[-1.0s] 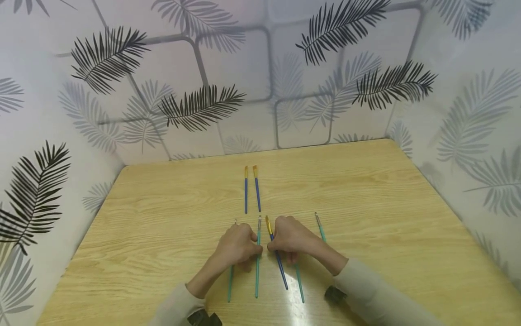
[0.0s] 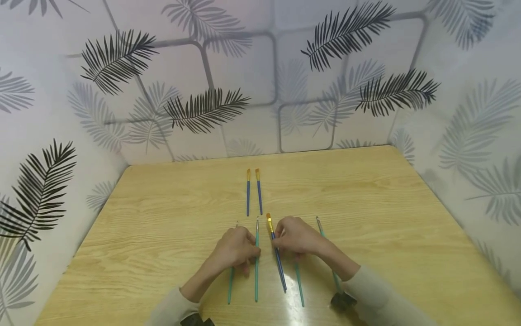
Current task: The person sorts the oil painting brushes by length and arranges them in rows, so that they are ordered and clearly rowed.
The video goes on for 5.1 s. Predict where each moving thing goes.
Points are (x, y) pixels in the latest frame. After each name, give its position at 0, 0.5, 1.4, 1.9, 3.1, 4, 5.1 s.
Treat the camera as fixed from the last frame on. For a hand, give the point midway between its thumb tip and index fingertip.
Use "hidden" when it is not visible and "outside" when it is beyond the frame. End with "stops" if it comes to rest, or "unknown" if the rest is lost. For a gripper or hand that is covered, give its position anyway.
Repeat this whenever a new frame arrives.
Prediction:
blue paintbrush with gold ferrule: (277, 252) (278, 247) (277, 241) (278, 238) (282, 226) (284, 216) (282, 197)
long teal paintbrush: (257, 259) (253, 259) (247, 260) stops
left hand: (258, 249) (253, 248) (247, 249) (245, 249) (246, 250) (251, 231) (269, 235)
right hand: (276, 236) (276, 232) (276, 226) (277, 224) (281, 212) (282, 202) (281, 187)

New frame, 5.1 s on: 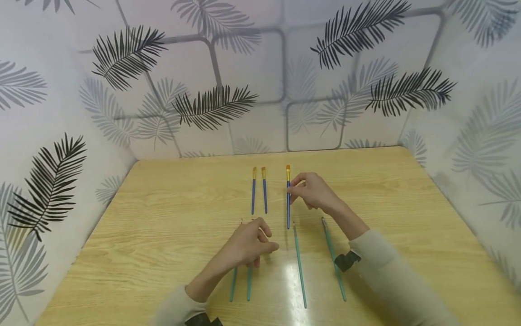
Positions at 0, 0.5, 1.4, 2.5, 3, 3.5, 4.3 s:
blue paintbrush with gold ferrule: (288, 197) (288, 194) (285, 190) (281, 188) stops
left hand: (274, 234) (280, 235) (291, 248) (291, 258) (293, 256) stops
right hand: (287, 187) (287, 185) (284, 181) (280, 181) stops

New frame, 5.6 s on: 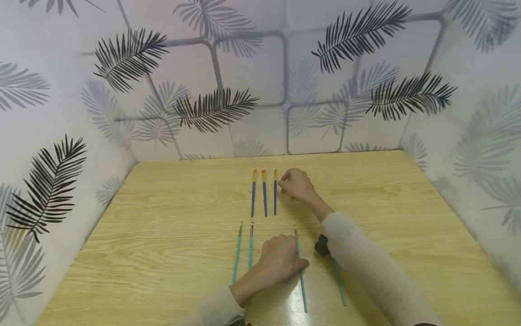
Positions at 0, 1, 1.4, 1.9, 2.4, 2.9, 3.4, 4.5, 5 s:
long teal paintbrush: (300, 268) (300, 267) (301, 268) (297, 263) (290, 259) (283, 256) (283, 256) (278, 260) (274, 261)
left hand: (298, 254) (295, 259) (296, 259) (293, 254) (291, 248) (285, 242) (284, 240) (279, 245) (276, 246)
right hand: (280, 180) (289, 182) (294, 185) (301, 190) (309, 200) (314, 204) (319, 210) (327, 227) (328, 234)

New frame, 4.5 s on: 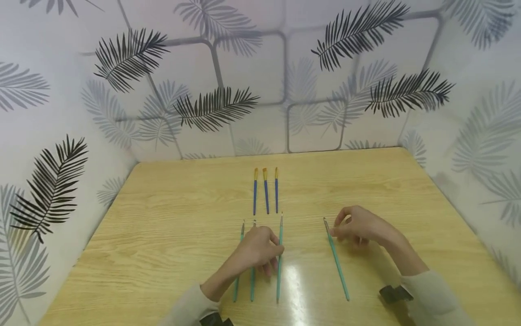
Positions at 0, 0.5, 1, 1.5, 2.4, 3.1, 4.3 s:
long teal paintbrush: (280, 257) (277, 258) (274, 258) (274, 259) (274, 258) (271, 256) (266, 255)
long teal paintbrush: (336, 259) (336, 259) (336, 259) (339, 259) (337, 253) (325, 244) (292, 255)
left hand: (281, 242) (278, 243) (276, 244) (276, 246) (275, 243) (273, 241) (269, 249)
right hand: (328, 224) (329, 230) (329, 238) (330, 243) (332, 239) (320, 230) (291, 240)

